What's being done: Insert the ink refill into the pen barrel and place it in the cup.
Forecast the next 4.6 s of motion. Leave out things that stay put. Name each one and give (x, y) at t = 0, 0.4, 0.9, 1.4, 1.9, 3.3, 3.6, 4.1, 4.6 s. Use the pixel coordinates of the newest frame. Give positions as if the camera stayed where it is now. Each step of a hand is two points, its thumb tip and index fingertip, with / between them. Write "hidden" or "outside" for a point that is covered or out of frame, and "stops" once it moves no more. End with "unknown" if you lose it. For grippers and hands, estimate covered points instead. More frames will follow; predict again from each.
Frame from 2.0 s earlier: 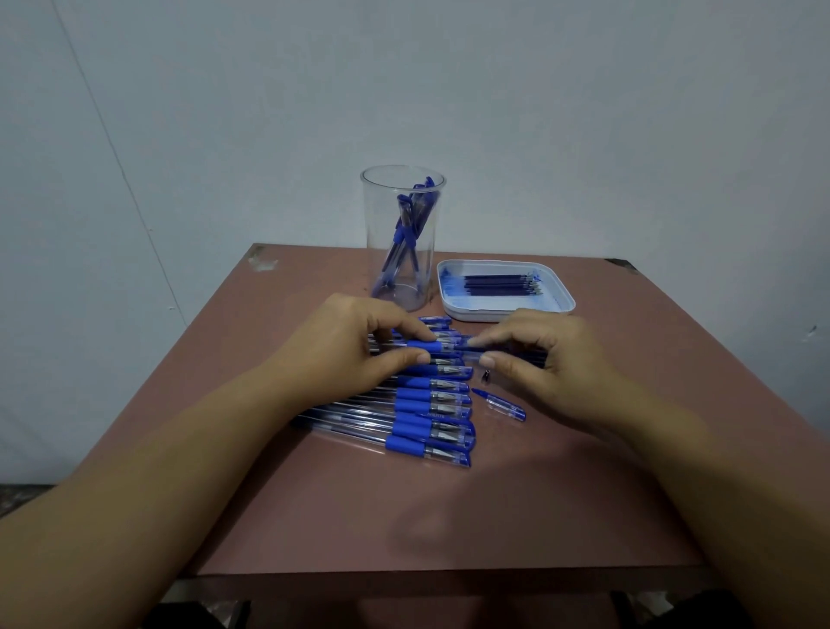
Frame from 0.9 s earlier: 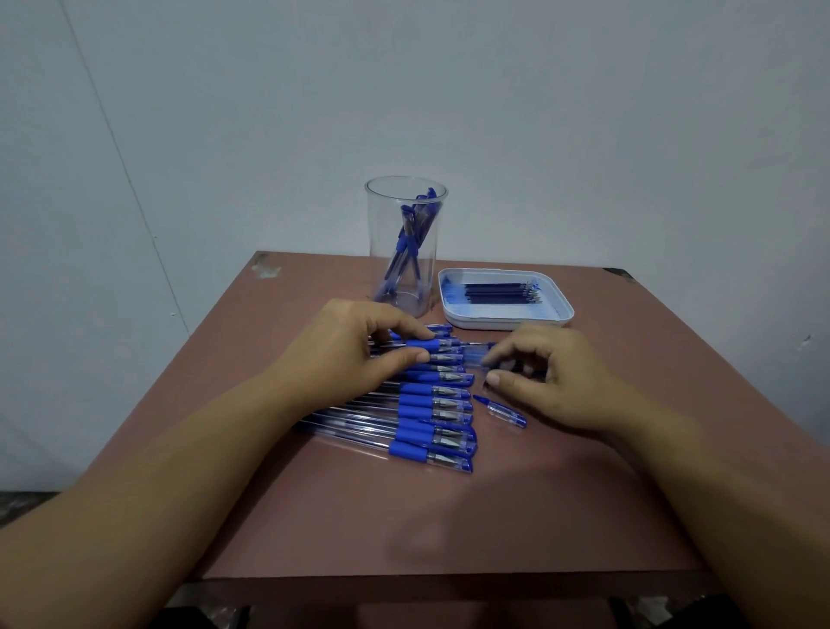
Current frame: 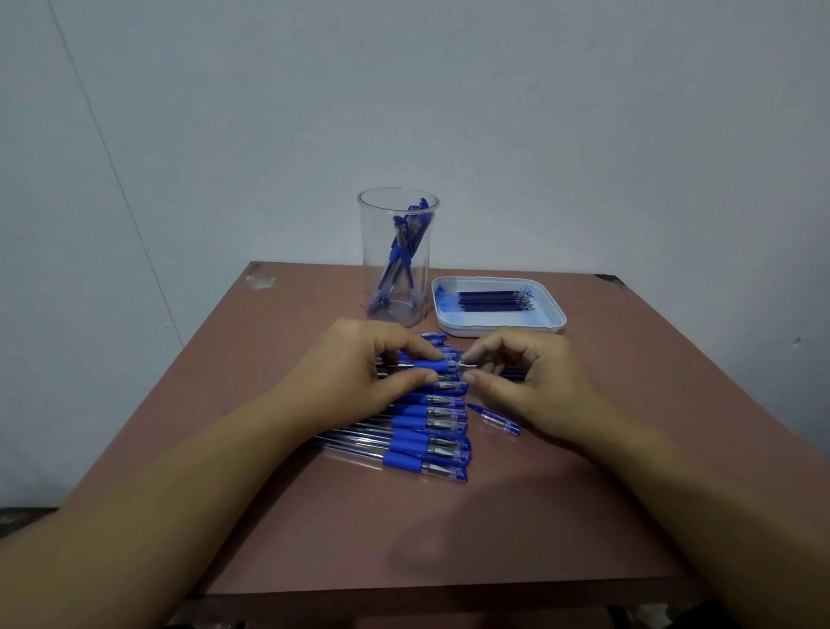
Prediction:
clear pen with blue grip: (405, 366) (408, 364) (405, 362) (405, 363) (406, 364) (407, 365) (414, 366) (468, 282) (428, 178)
clear pen cap with blue clip: (495, 420) (495, 420) (495, 420) (495, 420) (495, 420) (474, 363) (475, 365) (535, 267) (468, 152)
left hand: (434, 376)/(444, 353) (435, 374)/(444, 351) (434, 373)/(443, 349) (433, 373)/(444, 348) (435, 374)/(444, 350) (432, 375)/(436, 354) (440, 374)/(440, 354) (423, 328)/(409, 253) (390, 285)/(376, 196)
right hand: (465, 377)/(463, 363) (461, 361)/(455, 358) (455, 375)/(457, 347) (459, 367)/(452, 348) (460, 364)/(458, 360) (470, 368)/(467, 350) (467, 368)/(465, 352) (510, 275)/(521, 252) (455, 161)/(481, 141)

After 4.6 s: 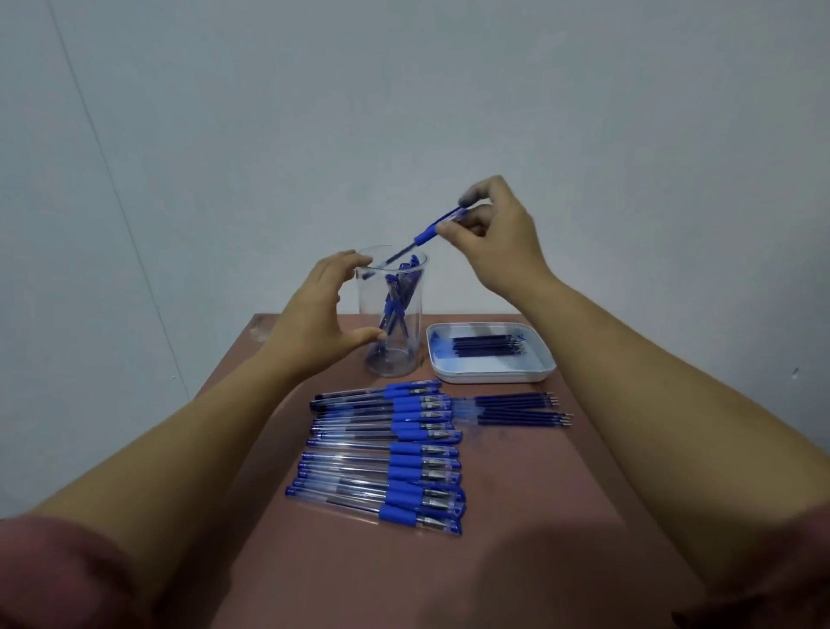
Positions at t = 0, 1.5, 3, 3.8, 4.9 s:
clear pen with blue grip: (415, 243) (398, 310) hidden hidden hidden
clear pen with blue grip: hidden hidden (399, 393) (383, 393) (387, 399)
clear pen cap with blue clip: hidden hidden (453, 389) (483, 418) (487, 462)
left hand: (385, 337)/(370, 257) (414, 465)/(401, 401) (423, 395)/(440, 382) (412, 400)/(421, 383) (420, 409)/(429, 384)
right hand: (439, 224)/(462, 207) (451, 441)/(451, 430) (446, 393)/(449, 384) (482, 418)/(487, 416) (434, 394)/(437, 396)

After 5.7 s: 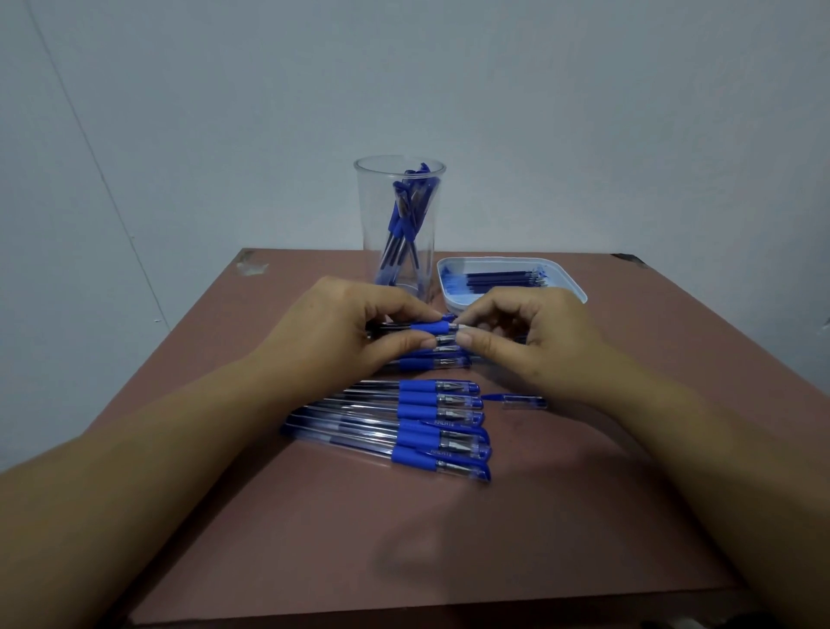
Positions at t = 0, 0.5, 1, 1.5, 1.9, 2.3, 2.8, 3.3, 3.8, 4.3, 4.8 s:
clear pen with blue grip: (396, 326) (396, 324) (399, 324) (395, 324) (388, 319) (390, 325) (394, 329) (391, 327) (393, 330) (379, 318) (380, 321)
small metal pen tip: (458, 328) (456, 324) (459, 322) (462, 321) (496, 353) (489, 377) stops
blue ink refill: hidden hidden hidden hidden (454, 318) (456, 323) (453, 329) (466, 326) (497, 333) (517, 325) (524, 337)
left hand: (436, 335)/(448, 306) (438, 339)/(449, 309) (439, 329)/(447, 312) (435, 331)/(442, 310) (426, 329)/(435, 302) (426, 335)/(432, 309) (432, 340)/(440, 316) (428, 338)/(436, 312) (430, 341)/(438, 315) (416, 329)/(426, 305) (412, 330)/(420, 309)
right hand: (454, 337)/(454, 330) (455, 323)/(450, 321) (456, 335)/(459, 319) (459, 328)/(457, 319) (490, 359)/(486, 354) (491, 382)/(473, 363) (455, 337)/(462, 327) (476, 333)/(475, 327) (471, 338)/(472, 327) (526, 331)/(523, 328) (529, 341)/(523, 334)

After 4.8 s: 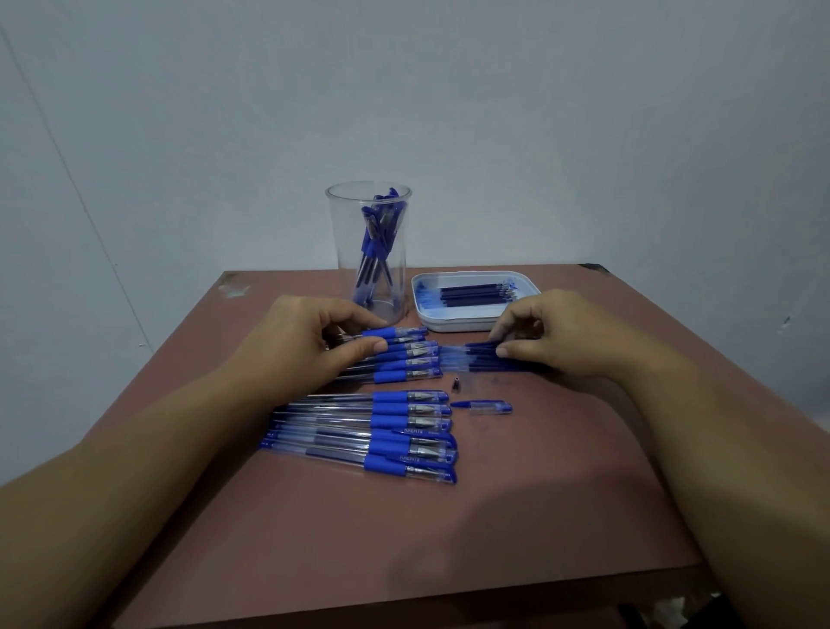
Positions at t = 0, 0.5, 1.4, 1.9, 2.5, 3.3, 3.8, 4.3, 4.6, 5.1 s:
blue ink refill: hidden hidden hidden (466, 282) (465, 327) (451, 341) (468, 328) (452, 328) (406, 333) (362, 339)
left hand: (383, 344)/(391, 324) (376, 341)/(384, 322) (372, 336)/(379, 319) (369, 334)/(375, 317) (376, 333)/(384, 316) (381, 338)/(389, 318) (387, 340)/(395, 317) (389, 342)/(398, 319) stops
right hand: (496, 351)/(490, 344) (475, 294)/(470, 287) (471, 310)/(469, 308) (464, 288)/(455, 282) (471, 335)/(453, 322) (460, 347)/(440, 338) (473, 336)/(469, 322) (465, 329)/(459, 321) (449, 337)/(441, 317) (453, 366)/(441, 346)

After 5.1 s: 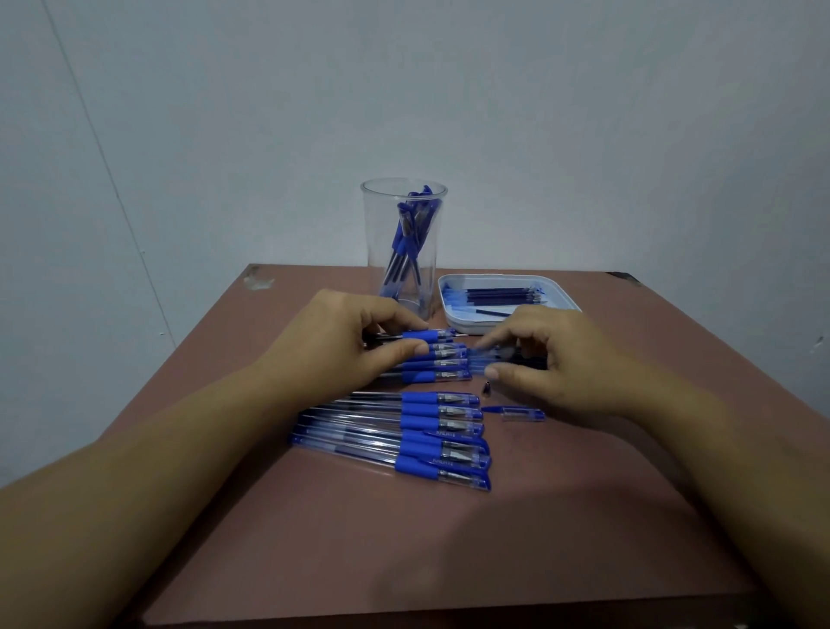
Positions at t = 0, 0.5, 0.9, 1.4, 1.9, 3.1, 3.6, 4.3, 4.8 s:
clear pen with blue grip: (389, 337) (389, 336) (394, 337) (396, 339) (397, 341) (399, 343) (395, 339) (403, 345) (421, 327)
clear pen cap with blue clip: (516, 412) (516, 412) (516, 412) (516, 412) (516, 412) (516, 412) (507, 400) (477, 345) (491, 310)
small metal pen tip: (488, 388) (483, 333) (462, 337) (462, 339) (457, 339) (461, 344) (462, 337) hidden hidden
left hand: (428, 345)/(438, 321) (427, 343)/(435, 321) (433, 344)/(440, 324) (437, 347)/(442, 325) (438, 349)/(444, 327) (439, 353)/(446, 330) (437, 351)/(445, 325) (440, 353)/(447, 331) (454, 332)/(453, 305)
right hand: (485, 369)/(473, 348) (485, 340)/(480, 328) (462, 349)/(461, 334) (452, 358)/(454, 328) (459, 343)/(446, 326) (459, 350)/(462, 343) (506, 411)/(502, 400) (461, 350)/(454, 337) (469, 319)/(466, 306)

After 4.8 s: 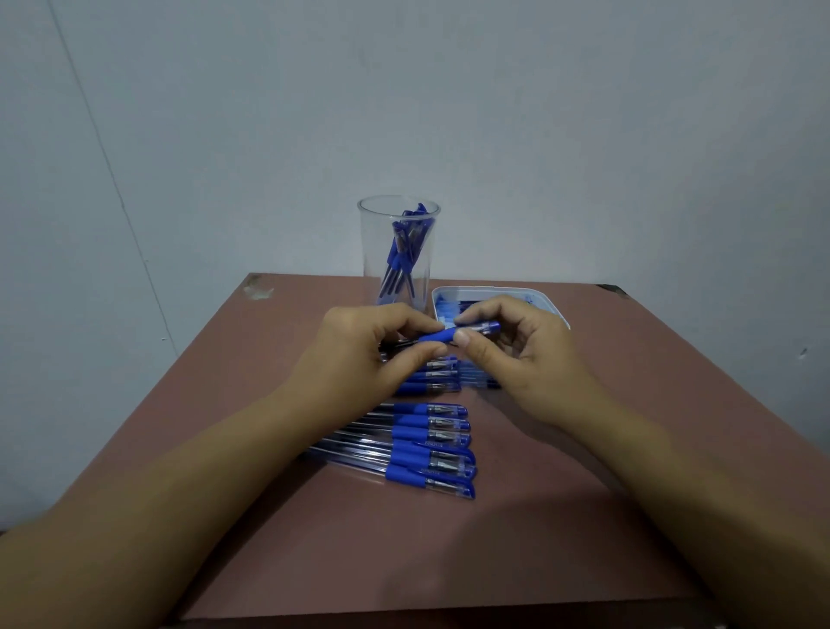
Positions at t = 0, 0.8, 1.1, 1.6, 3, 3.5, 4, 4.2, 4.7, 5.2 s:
clear pen with blue grip: (412, 341) (426, 192) (380, 261) stops
clear pen cap with blue clip: (477, 328) (466, 158) (383, 233) stops
clear pen with blue grip: hidden hidden hidden hidden (415, 349) (414, 350) (400, 346) (391, 354) (395, 363) (399, 365)
clear pen cap with blue clip: hidden hidden hidden hidden (480, 340) (471, 341) (499, 348) (495, 387) (492, 420) (494, 423)
left hand: (443, 347)/(443, 321) (384, 286)/(372, 199) (387, 286)/(373, 200) (399, 321)/(373, 236) (445, 353)/(452, 333) (437, 351)/(453, 338) (423, 347)/(449, 331) (424, 363)/(436, 347) (434, 378)/(444, 352) (445, 384)/(456, 363)
right hand: (457, 335)/(454, 323) (455, 167)/(478, 148) (407, 204)/(410, 223) (440, 247)/(435, 233) (480, 347)/(479, 340) (472, 339)/(465, 336) (508, 349)/(504, 340) (500, 386)/(497, 377) (498, 413)/(497, 398) (464, 367)/(461, 355)

